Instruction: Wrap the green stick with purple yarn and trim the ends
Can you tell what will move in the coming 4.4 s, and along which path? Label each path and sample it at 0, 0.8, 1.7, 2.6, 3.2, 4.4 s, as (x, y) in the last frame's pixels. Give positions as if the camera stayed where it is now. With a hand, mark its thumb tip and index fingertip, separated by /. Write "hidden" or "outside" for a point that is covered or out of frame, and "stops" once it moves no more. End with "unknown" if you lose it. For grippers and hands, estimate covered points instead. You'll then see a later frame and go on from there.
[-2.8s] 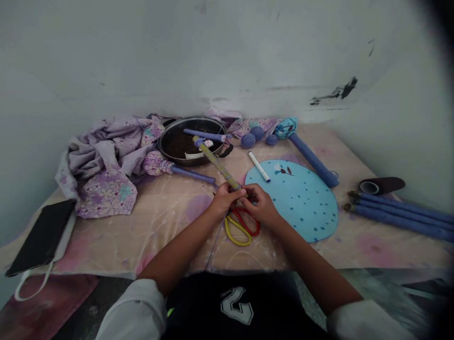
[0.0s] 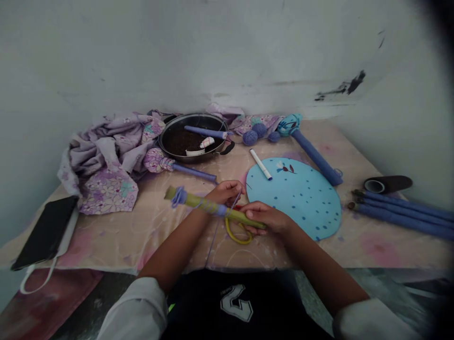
green stick wound with purple yarn: (215, 209) (239, 168) (234, 172) (231, 175) stops
left hand: (242, 188)/(242, 195) (240, 179)/(238, 188) (244, 183)/(231, 188) (239, 177)/(223, 176) (237, 175)/(223, 177) (241, 179)/(230, 180)
right hand: (247, 212)/(244, 222) (246, 194)/(250, 190) (241, 192)/(243, 198) (240, 190)/(239, 198) (243, 191)/(239, 198) (244, 192)/(239, 199)

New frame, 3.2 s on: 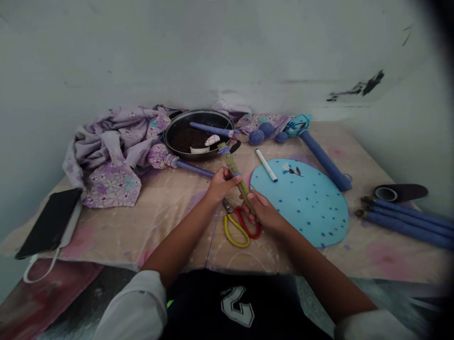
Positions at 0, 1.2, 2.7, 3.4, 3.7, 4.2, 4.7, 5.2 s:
green stick wound with purple yarn: (237, 178) (236, 177) (237, 186) (243, 188) (246, 187) (247, 185) (241, 181) (238, 175)
left hand: (242, 176)/(227, 177) (246, 180)/(235, 180) (231, 171)/(219, 172) (233, 173)/(221, 173) (236, 172)/(226, 174) (237, 173)/(232, 180) (233, 171)/(230, 181) (225, 166)/(220, 179)
right hand: (247, 193)/(243, 200) (249, 194)/(242, 201) (254, 202)/(249, 212) (261, 199)/(255, 210) (262, 199)/(255, 209) (262, 195)/(254, 202) (265, 189)/(264, 188) (271, 186)/(270, 184)

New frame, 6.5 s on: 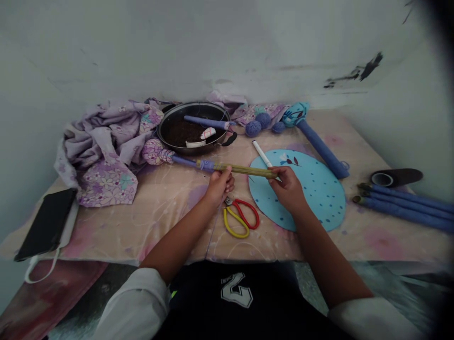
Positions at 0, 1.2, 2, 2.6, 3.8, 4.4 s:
green stick wound with purple yarn: (236, 169) (235, 174) (226, 170) (225, 171) (221, 174) (221, 174)
right hand: (268, 179)/(274, 173) (266, 176)/(264, 173) (260, 175)/(258, 173) (263, 171)/(263, 171) (260, 173)/(259, 166) (258, 175)/(255, 176)

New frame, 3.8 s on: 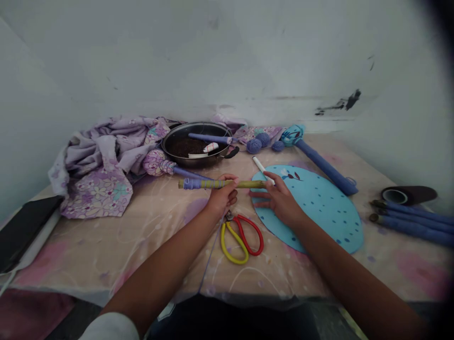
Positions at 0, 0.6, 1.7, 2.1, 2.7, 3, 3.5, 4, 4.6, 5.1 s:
left hand: (240, 180)/(234, 179) (240, 179)/(234, 181) (237, 176)/(235, 181) (238, 177)/(236, 181) (242, 180)/(238, 182) (241, 180)/(238, 181) (241, 182)/(237, 183) (244, 184)/(237, 183) (247, 183)/(242, 184) (249, 187)/(243, 186)
right hand: (264, 183)/(262, 177) (262, 185)/(259, 188) (260, 192)/(265, 190) (258, 193)/(264, 193) (264, 186)/(265, 189) (257, 194)/(263, 185) (263, 187)/(263, 187) (263, 187)/(259, 190) (259, 190)/(260, 190) (258, 191)/(259, 191)

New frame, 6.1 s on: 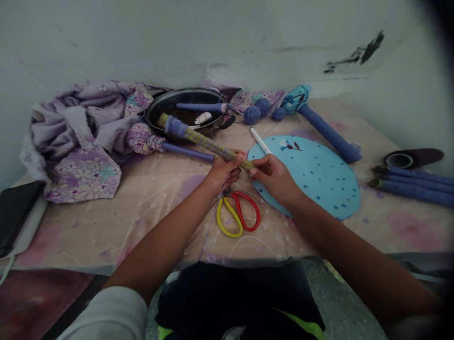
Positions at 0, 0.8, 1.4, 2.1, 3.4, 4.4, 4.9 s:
green stick wound with purple yarn: (209, 144) (209, 149) (209, 147) (202, 150) (207, 157) (217, 152) (217, 148)
left hand: (246, 156)/(242, 157) (249, 158)/(241, 159) (248, 158)/(241, 160) (248, 156)/(244, 162) (252, 164)/(247, 159) (246, 161)/(235, 148) (250, 166)/(238, 151)
right hand: (250, 168)/(256, 167) (254, 162)/(253, 166) (249, 170)/(249, 166) (250, 168)/(250, 166) (254, 163)/(255, 162) (251, 161)/(253, 158) (249, 163)/(250, 164)

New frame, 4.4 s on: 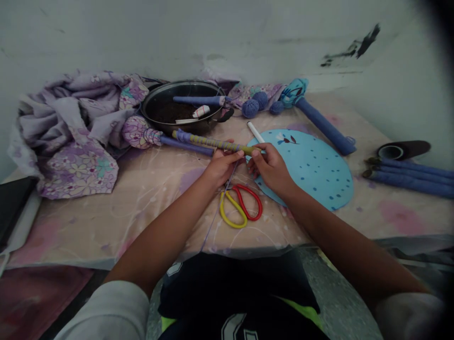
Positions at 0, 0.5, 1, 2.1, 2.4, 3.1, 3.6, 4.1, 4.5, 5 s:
green stick wound with purple yarn: (216, 144) (217, 140) (219, 135) (226, 136) (218, 136) (214, 145) (223, 146) (237, 142) (242, 141) (238, 141)
left hand: (245, 153)/(234, 141) (250, 158)/(237, 143) (256, 155)/(250, 158) (255, 150)/(250, 159) (258, 155)/(252, 158) (252, 152)/(241, 161) (242, 147)/(230, 155) (236, 138)/(222, 148) (235, 136)/(220, 147) (228, 134)/(216, 147)
right hand: (251, 154)/(252, 150) (248, 155)/(249, 156) (249, 160)/(256, 156) (254, 161)/(255, 157) (256, 153)/(256, 153) (250, 166)/(251, 160) (261, 163)/(262, 155) (275, 161)/(275, 153) (279, 159)/(279, 151) (270, 159)/(271, 143)

